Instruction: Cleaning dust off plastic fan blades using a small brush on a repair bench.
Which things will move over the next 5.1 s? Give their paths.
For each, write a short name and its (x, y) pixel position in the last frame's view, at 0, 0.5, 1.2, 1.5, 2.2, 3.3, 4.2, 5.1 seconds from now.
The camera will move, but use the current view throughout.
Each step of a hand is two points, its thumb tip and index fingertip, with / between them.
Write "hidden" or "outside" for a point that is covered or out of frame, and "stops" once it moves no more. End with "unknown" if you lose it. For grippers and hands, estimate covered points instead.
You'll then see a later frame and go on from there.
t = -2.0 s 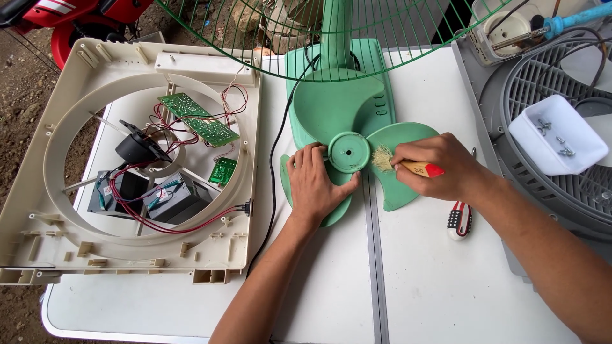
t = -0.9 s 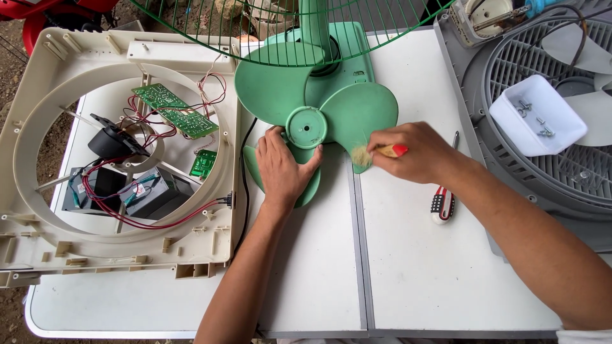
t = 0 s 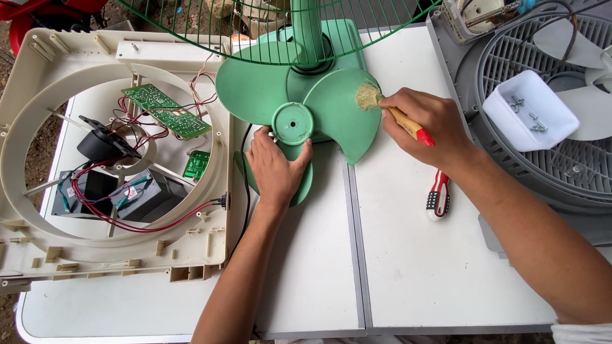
green three-blade fan propeller: (293, 124) (293, 124) (294, 126) (291, 125) (297, 139) (298, 150) (297, 150) (294, 145)
small wooden brush with red tip: (396, 115) (382, 139) (400, 118) (396, 120) (396, 112) (394, 127) (384, 132) (382, 130)
left hand: (307, 144)/(273, 131) (308, 144)/(274, 133) (310, 144)/(273, 141) (302, 142)/(284, 165) (320, 153)/(310, 97) (322, 162)/(311, 109) (322, 162)/(309, 109) (313, 147)/(300, 106)
right hand: (385, 108)/(385, 112) (373, 140)/(374, 139) (388, 114)/(388, 117) (382, 117)/(381, 113) (384, 110)/(384, 108) (383, 119)/(379, 119) (374, 132)/(367, 126) (373, 127)/(370, 123)

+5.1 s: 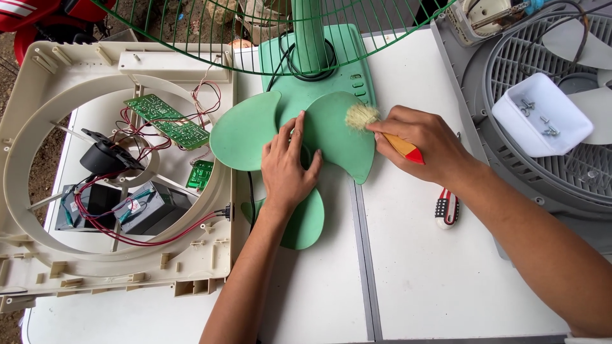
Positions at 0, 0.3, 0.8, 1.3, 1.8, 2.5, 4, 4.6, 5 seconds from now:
green three-blade fan propeller: (296, 153) (295, 153) (295, 154) (297, 155) (297, 155) (305, 162) (299, 156) (298, 157) (293, 154)
small wooden brush with red tip: (387, 137) (389, 137) (381, 129) (382, 140) (386, 134) (369, 153) (381, 144) (367, 164) (395, 145)
left hand: (316, 154)/(302, 113) (312, 151)/(302, 112) (312, 152)/(302, 114) (314, 155)/(307, 116) (314, 158)/(305, 116) (324, 166)/(315, 131) (302, 153)/(303, 125) (300, 156)/(303, 125) (312, 154)/(296, 123)
right hand: (378, 135)/(374, 129) (382, 136)/(374, 132) (373, 128)/(367, 121) (371, 138)/(374, 141) (374, 131)/(372, 133) (359, 153)/(353, 156) (363, 140)/(358, 131) (354, 162)/(353, 162) (379, 140)/(383, 146)

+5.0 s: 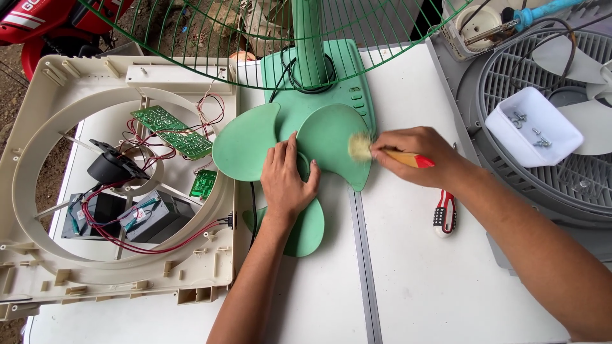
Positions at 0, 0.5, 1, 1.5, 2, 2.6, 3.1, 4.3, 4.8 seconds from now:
green three-blade fan propeller: (294, 163) (290, 163) (290, 164) (290, 165) (290, 164) (292, 164) (299, 170) (306, 176) (307, 177)
small wooden brush with red tip: (392, 155) (387, 164) (386, 171) (398, 140) (386, 151) (387, 147) (384, 144) (386, 152) (375, 156)
left hand: (312, 163)/(296, 133) (306, 162)/(291, 133) (305, 162)/(290, 134) (306, 161)/(291, 133) (305, 161)/(290, 133) (309, 162)/(294, 135) (317, 168)/(305, 139) (322, 173)/(315, 144) (324, 174)/(316, 145)
right hand: (377, 150)/(380, 155) (375, 162)/(377, 168) (379, 173)/(382, 182) (384, 135)/(378, 128) (376, 155)/(369, 152) (378, 148)/(370, 145) (377, 144)/(369, 142) (378, 151)/(371, 151) (367, 158)/(357, 156)

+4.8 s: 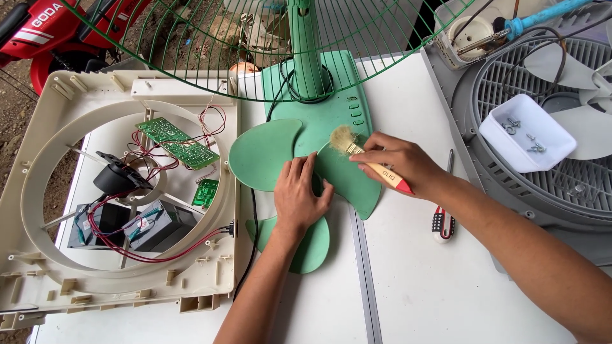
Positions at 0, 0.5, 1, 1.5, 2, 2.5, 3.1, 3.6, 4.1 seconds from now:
small wooden brush with red tip: (372, 164) (381, 170) (384, 170) (391, 155) (391, 167) (397, 168) (368, 184) (383, 184) (409, 151)
left hand: (323, 182)/(315, 154) (323, 182)/(315, 154) (322, 182)/(314, 155) (323, 183)/(314, 155) (321, 182)/(313, 156) (321, 181)/(313, 156) (296, 178)/(306, 155) stops
right hand: (364, 166)/(355, 164) (370, 174)/(359, 174) (376, 174)/(365, 176) (381, 160)/(372, 159) (383, 179)/(377, 181) (392, 181)/(383, 184) (362, 192)/(351, 193) (382, 191)/(382, 200) (401, 159)/(397, 163)

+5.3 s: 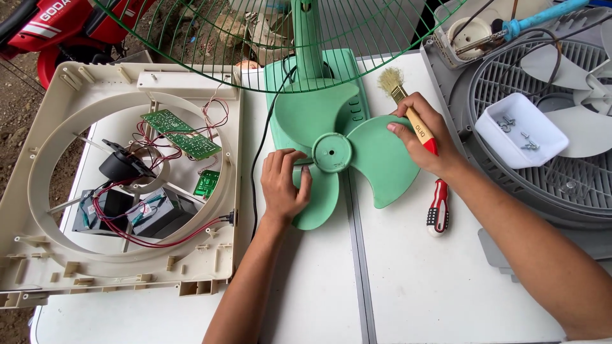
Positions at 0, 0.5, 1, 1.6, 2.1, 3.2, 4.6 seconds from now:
small wooden brush with red tip: (410, 113) (413, 103) (369, 166) (372, 156) (371, 165) (381, 147) (372, 156)
left hand: (304, 167)/(306, 157) (334, 175)/(308, 138) (340, 182)/(316, 141) (341, 182)/(317, 141) (339, 182)/(316, 142) (340, 183)/(318, 142) (339, 181)/(299, 139)
right hand: (394, 122)/(402, 116) (391, 111)/(397, 97) (358, 168)/(352, 170) (356, 154)/(348, 150) (359, 168)/(356, 176) (365, 145)/(357, 144) (358, 153)/(350, 150)

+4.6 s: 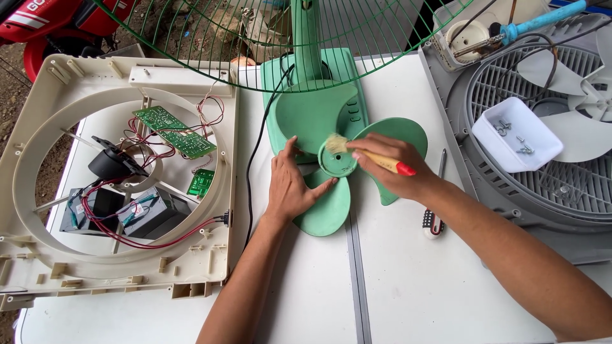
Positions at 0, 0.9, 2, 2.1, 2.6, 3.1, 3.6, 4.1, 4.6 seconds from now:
green three-blade fan propeller: (338, 157) (338, 157) (340, 183) stops
small wooden brush with red tip: (370, 157) (362, 175) (369, 163) (368, 161) (369, 153) (375, 136) (360, 117) (351, 130) (350, 136)
left hand: (336, 182)/(296, 138) (319, 174)/(297, 137) (316, 160)/(301, 140) (315, 161)/(303, 142) (316, 162)/(294, 135) (316, 163)/(300, 135) (320, 171)/(299, 137) stops
right hand: (356, 153)/(348, 151) (348, 174)/(339, 176) (359, 168)/(347, 158) (360, 164)/(348, 158) (360, 159)/(350, 154) (366, 139)/(360, 130) (355, 118)/(348, 110) (340, 133)/(330, 125) (339, 144)/(328, 137)

